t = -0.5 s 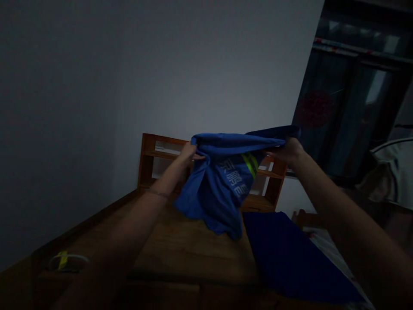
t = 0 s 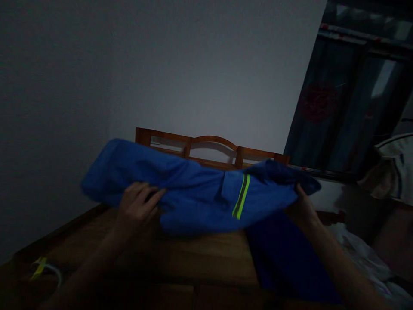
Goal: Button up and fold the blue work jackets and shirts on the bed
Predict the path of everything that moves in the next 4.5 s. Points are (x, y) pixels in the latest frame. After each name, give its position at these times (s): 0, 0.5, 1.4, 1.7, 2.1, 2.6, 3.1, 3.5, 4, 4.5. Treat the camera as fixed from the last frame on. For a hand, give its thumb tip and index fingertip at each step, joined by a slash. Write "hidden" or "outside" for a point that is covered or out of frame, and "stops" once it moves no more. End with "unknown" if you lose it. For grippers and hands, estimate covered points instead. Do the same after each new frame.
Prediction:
blue work jacket with neon stripes: (200, 194) (193, 258) (203, 232) (202, 236) (203, 245) (204, 248) (204, 250) (204, 249) (205, 248) (206, 244)
right hand: (291, 184)/(277, 188) (249, 241)/(254, 219) (237, 228)/(237, 225) (238, 235)/(239, 231) (239, 233)/(237, 234) (238, 234)/(237, 234) (238, 236)/(238, 235) (237, 236)/(236, 228) (236, 232)/(235, 230) (239, 229)/(237, 229)

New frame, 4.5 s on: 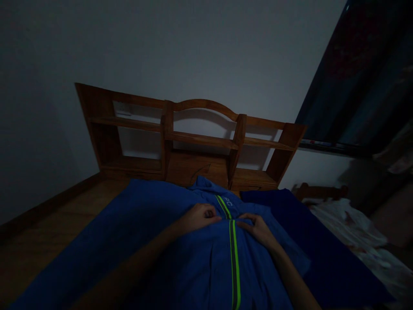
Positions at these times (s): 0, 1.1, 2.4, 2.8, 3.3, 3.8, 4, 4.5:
right hand: (239, 222)/(237, 221) (210, 228)/(210, 225) (210, 230)/(209, 227) (210, 231)/(210, 227) (210, 232)/(210, 228) (210, 226)/(211, 219) (209, 225)/(211, 219) (211, 222)/(211, 217)

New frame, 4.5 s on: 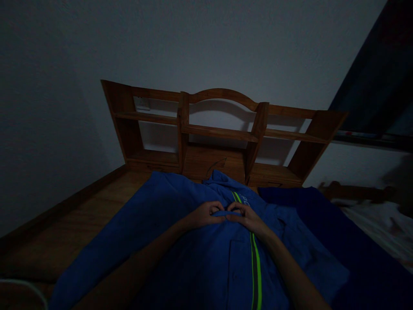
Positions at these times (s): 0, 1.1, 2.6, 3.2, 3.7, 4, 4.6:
left hand: (225, 219)/(225, 215) (202, 214)/(203, 208) (202, 210)/(203, 209) (203, 216)/(204, 210) (203, 217)/(205, 209) (204, 212)/(205, 206) (204, 210)/(206, 205)
right hand: (229, 218)/(229, 212) (206, 211)/(208, 211) (207, 213)/(208, 209) (209, 212)/(209, 209) (208, 212)/(208, 206) (208, 209)/(207, 206) (210, 204)/(208, 207)

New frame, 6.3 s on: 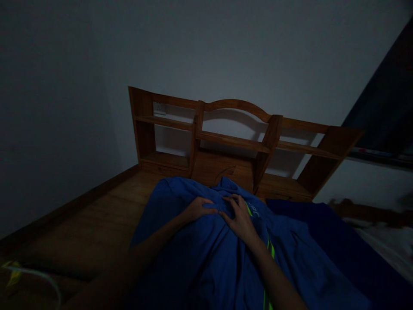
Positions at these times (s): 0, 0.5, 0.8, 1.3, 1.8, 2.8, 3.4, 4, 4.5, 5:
left hand: (218, 212)/(218, 209) (217, 208)/(218, 209) (218, 209)/(218, 210) (217, 210)/(220, 209) (217, 209)/(217, 207) (215, 211)/(217, 208) (217, 205)/(218, 207) (215, 199)/(218, 198) (219, 213)/(222, 200) (219, 212)/(219, 203)
right hand: (223, 213)/(225, 199) (224, 210)/(222, 207) (223, 211)/(222, 208) (225, 209)/(222, 208) (222, 211)/(222, 208) (221, 213)/(222, 209) (223, 210)/(222, 204) (232, 205)/(229, 202) (239, 205)/(238, 197) (226, 211)/(227, 204)

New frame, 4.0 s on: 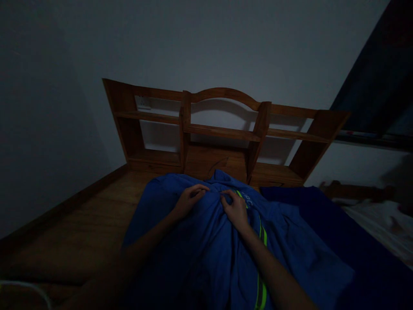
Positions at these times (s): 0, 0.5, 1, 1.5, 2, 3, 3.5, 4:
left hand: (206, 192)/(210, 191) (212, 205)/(214, 192) (212, 204)/(212, 196) (211, 205)/(211, 201) (211, 206)/(206, 207) (212, 206)/(211, 207) (212, 205)/(208, 205) (212, 206)/(211, 202)
right hand: (224, 196)/(222, 193) (231, 195)/(231, 188) (219, 203)/(219, 195) (218, 200)/(217, 199) (217, 201)/(216, 200) (216, 205)/(217, 204) stops

